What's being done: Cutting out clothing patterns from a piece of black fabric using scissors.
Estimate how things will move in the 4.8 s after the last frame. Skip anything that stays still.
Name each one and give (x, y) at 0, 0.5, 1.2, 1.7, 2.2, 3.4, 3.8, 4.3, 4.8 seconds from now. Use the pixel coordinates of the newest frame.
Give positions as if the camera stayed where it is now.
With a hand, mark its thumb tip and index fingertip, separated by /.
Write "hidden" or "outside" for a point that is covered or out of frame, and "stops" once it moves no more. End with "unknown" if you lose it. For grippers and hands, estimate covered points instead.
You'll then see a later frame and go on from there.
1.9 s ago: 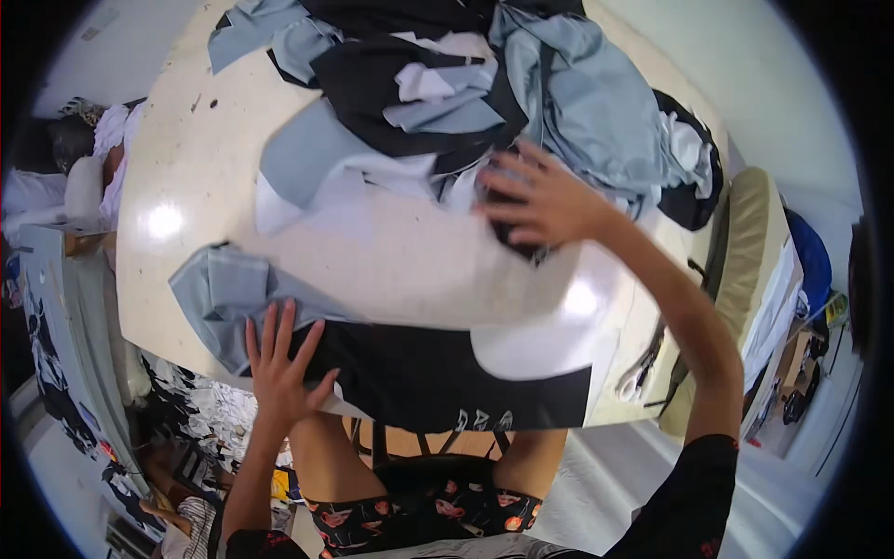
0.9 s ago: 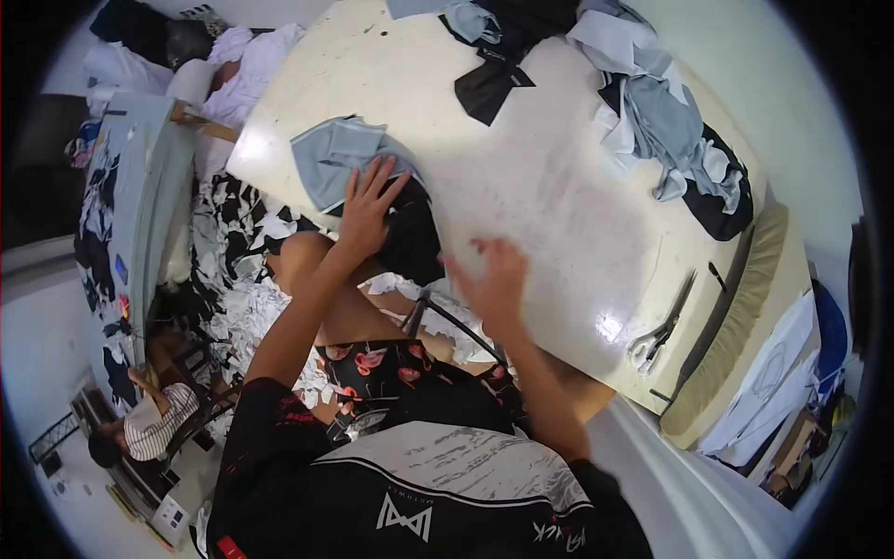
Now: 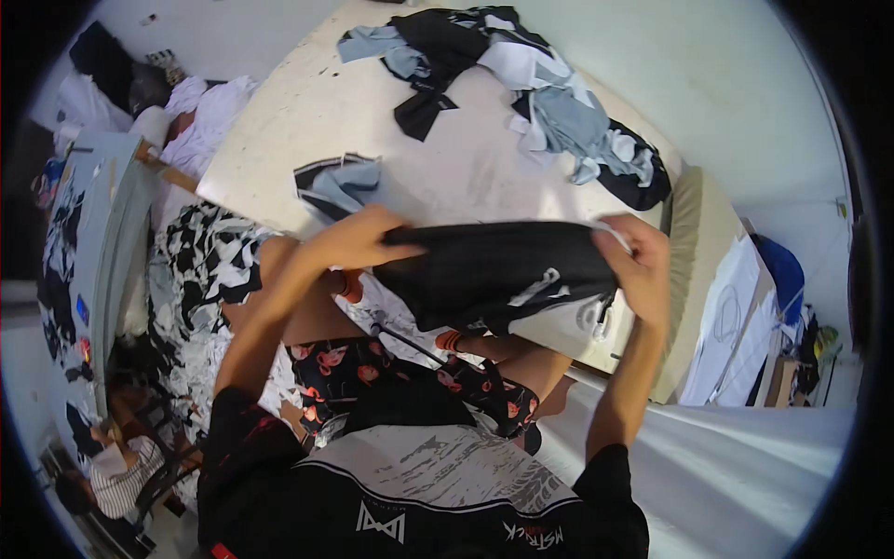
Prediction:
large tailor's scissors with white handle: (602, 316) (602, 316) (602, 316) (607, 284) (603, 310) (593, 232) (542, 381) (518, 345) (520, 351)
black printed fabric panel with white margins: (489, 268) (482, 220) (463, 183) (455, 153) (494, 224) stops
left hand: (420, 256)/(403, 242) (360, 113)/(361, 90) (395, 147)/(372, 118) (400, 105)/(393, 82) (504, 301)/(500, 258) (431, 132)/(411, 101) (467, 322)/(474, 283) (463, 328)/(481, 293) (459, 326)/(480, 297)
right hand: (592, 235)/(590, 225) (625, 147)/(629, 146) (532, 204)/(552, 185) (588, 300)/(604, 285) (585, 341)/(603, 334) (572, 258)/(579, 258) (554, 414)/(553, 412) (516, 381)/(527, 381) (519, 388)/(533, 391)

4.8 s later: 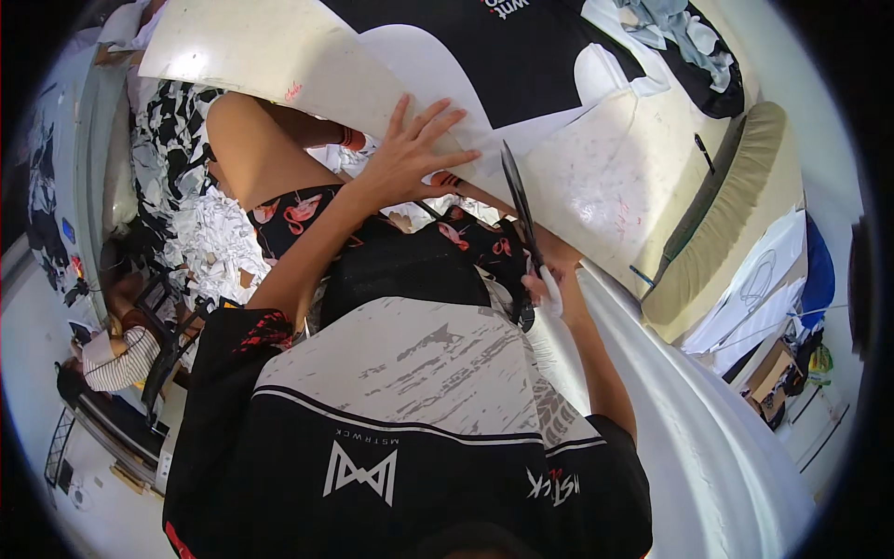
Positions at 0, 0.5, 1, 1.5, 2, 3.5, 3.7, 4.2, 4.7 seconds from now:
large tailor's scissors with white handle: (527, 228) (519, 214) (520, 211) (521, 209) (518, 211) (510, 176) (510, 172) (504, 158) (506, 153)
right hand: (516, 276)/(533, 284) (509, 271)/(525, 272) (510, 270)/(530, 272) (512, 266)/(529, 264) (509, 268)/(525, 266) (499, 232)/(519, 234) (501, 229)/(519, 232) (498, 215)/(519, 221) (510, 217)/(526, 218)

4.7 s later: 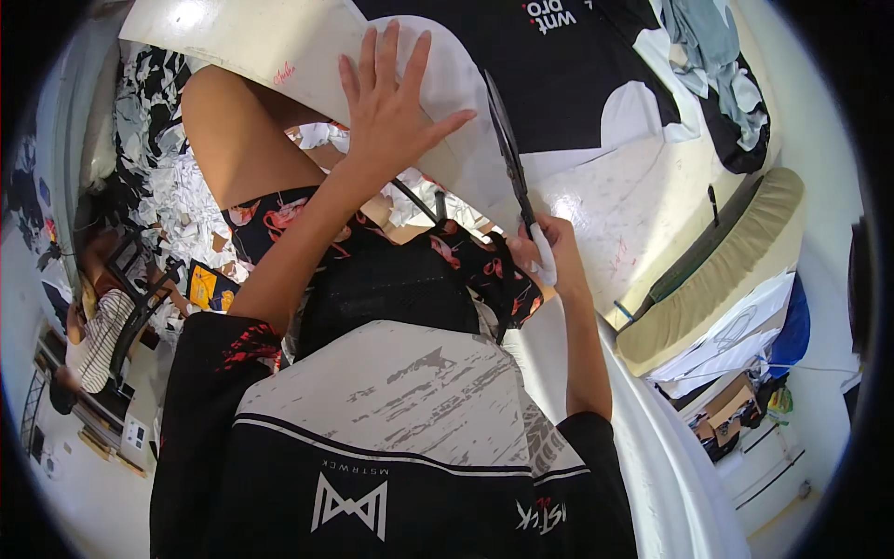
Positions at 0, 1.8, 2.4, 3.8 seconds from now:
large tailor's scissors with white handle: (514, 170) (520, 128) (517, 99) (524, 47)
left hand: (470, 116)/(433, 40) (462, 138)/(435, 59) (454, 149)/(447, 76) (445, 149)/(434, 102)
right hand: (507, 243)/(523, 247) (526, 204)/(550, 199) (540, 178)/(566, 164) (593, 104)/(599, 70)

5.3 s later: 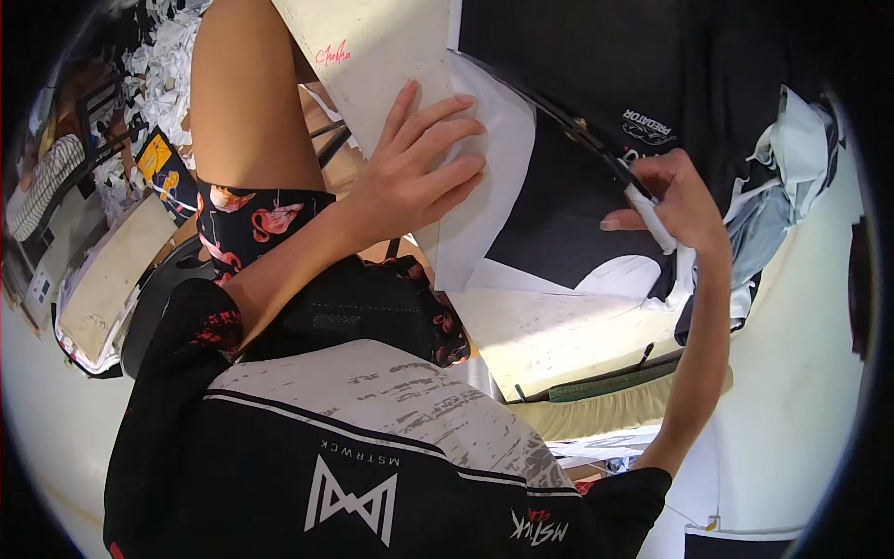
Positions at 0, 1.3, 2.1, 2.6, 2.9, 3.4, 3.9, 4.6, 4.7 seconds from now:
large tailor's scissors with white handle: (587, 141) (606, 218) (493, 271) (458, 326) (415, 322) (400, 419) (405, 406) (396, 412) (394, 404)
black printed fabric panel with white margins: (615, 91) (622, 47) (595, 93) (587, 103) (585, 145) (559, 285) stops
left hand: (471, 173)/(473, 166) (442, 144)/(458, 137) (429, 175)/(436, 148) (441, 173)/(431, 158) (441, 188)/(432, 168) (361, 463)/(395, 457) (378, 451)/(401, 462) (374, 458)/(402, 443) (376, 452)/(404, 438)
right hand: (610, 229)/(635, 200) (554, 242)/(574, 247) (502, 331)/(509, 330) (497, 368)/(493, 370) (484, 365)/(480, 371) (468, 392)/(484, 391) (475, 375)/(484, 385) (465, 374)/(481, 388) (468, 369)/(484, 381)

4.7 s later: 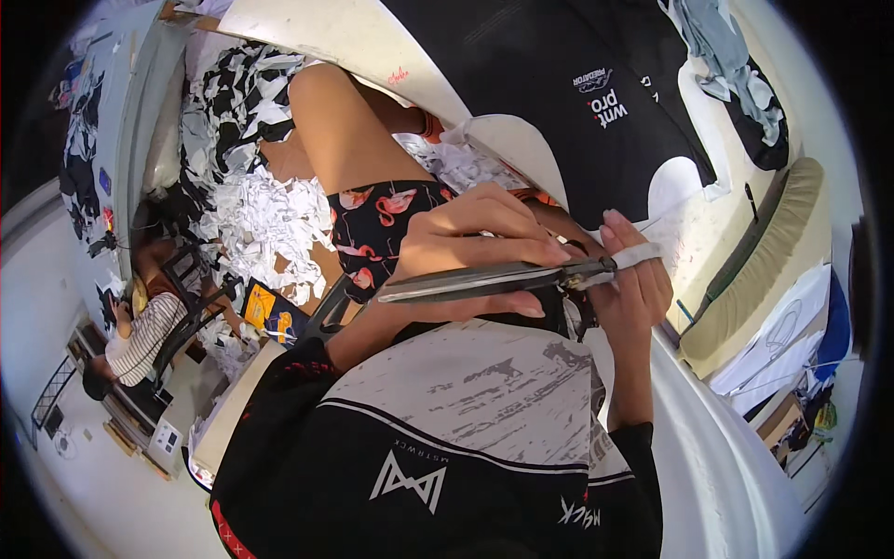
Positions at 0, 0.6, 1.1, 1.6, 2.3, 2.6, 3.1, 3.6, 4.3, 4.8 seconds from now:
large tailor's scissors with white handle: (538, 278) (533, 271) (567, 230) (525, 178) (501, 169) (499, 169) (501, 167) (504, 168) (494, 146) (487, 131)
black printed fabric panel with white margins: (556, 67) (556, 67) (556, 67) (533, 54) (531, 66) (532, 69) (532, 72) (531, 75) (520, 64) (516, 57)
left hand: (538, 319)/(548, 254) (536, 313)/(542, 243) (469, 148)/(462, 138) (465, 120)/(460, 123) (469, 122)/(469, 127) (470, 127)/(471, 130) (472, 130)/(472, 132) (471, 132)/(471, 136) (472, 137)/(471, 139) (473, 140)/(471, 141)
right hand: (594, 243)/(607, 228) (596, 259)/(601, 241) (551, 287)/(573, 283) (523, 227)/(531, 233) (493, 219)/(506, 221) (488, 220)/(507, 224) (491, 221)/(509, 222) (500, 224)/(517, 223) (489, 202)/(500, 197) (483, 180)/(498, 188)

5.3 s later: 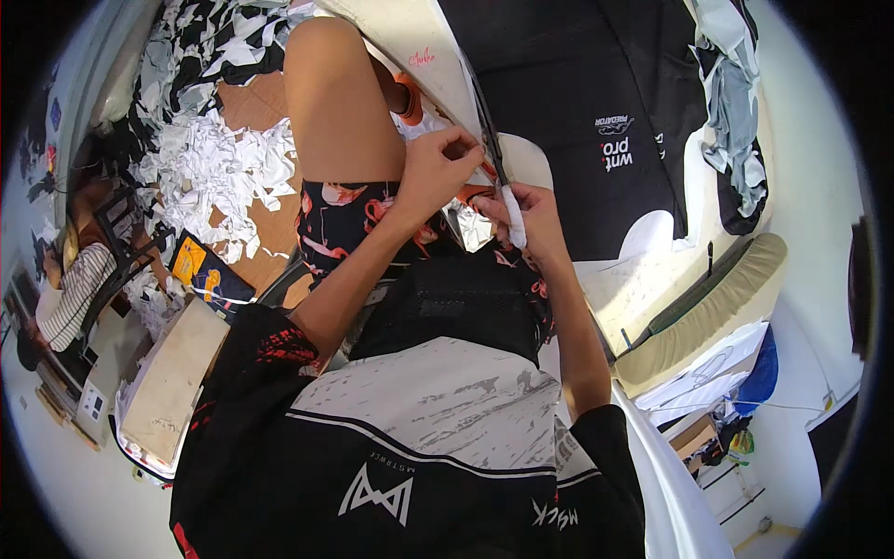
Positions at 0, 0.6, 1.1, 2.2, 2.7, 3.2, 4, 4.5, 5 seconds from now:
large tailor's scissors with white handle: (493, 147) (489, 120) (486, 103) (482, 99) (478, 91) (478, 88) (668, 246) (524, 231) (520, 182)
black printed fabric panel with white margins: (576, 95) (575, 80) (577, 77) (574, 71) (575, 67) (574, 67) (585, 80) (585, 115) (581, 113)
left hand: (479, 149)/(473, 150) (479, 151)/(474, 152) (480, 156)/(476, 154) (484, 166)/(483, 162) (490, 173)/(481, 172) (489, 172)/(480, 173) (447, 14)/outside (470, 108)/(452, 107) (469, 114)/(465, 117)
right hand: (476, 202)/(488, 208) (477, 169)/(483, 178) (479, 145)/(483, 157) (473, 143)/(481, 157) (463, 134)/(468, 142) (466, 139)/(472, 146) (635, 249)/(650, 253) (516, 290)/(528, 278) (518, 243)/(528, 237)

